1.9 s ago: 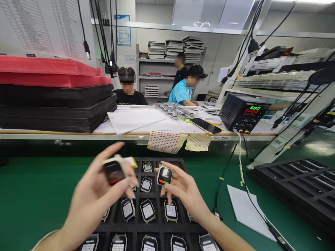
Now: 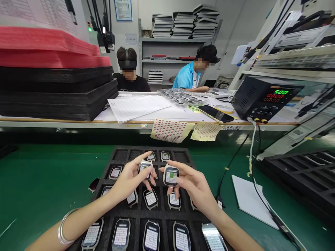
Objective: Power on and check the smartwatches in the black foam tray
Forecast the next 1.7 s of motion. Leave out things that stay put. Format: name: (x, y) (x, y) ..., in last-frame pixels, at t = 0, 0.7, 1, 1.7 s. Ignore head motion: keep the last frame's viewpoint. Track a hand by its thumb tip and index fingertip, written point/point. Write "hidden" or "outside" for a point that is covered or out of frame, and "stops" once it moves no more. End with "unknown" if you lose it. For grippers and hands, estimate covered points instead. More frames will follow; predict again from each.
silver-cased smartwatch without strap: (145, 169) (143, 165) (136, 146) (136, 154)
silver-cased smartwatch without strap: (171, 176) (175, 163) (179, 154) (179, 156)
left hand: (153, 166)/(152, 150) (152, 173)/(142, 145) (142, 153)/(141, 141) (134, 176)/(134, 172)
right hand: (174, 177)/(168, 161) (174, 170)/(172, 149) (179, 158)/(176, 149) (187, 178)/(185, 171)

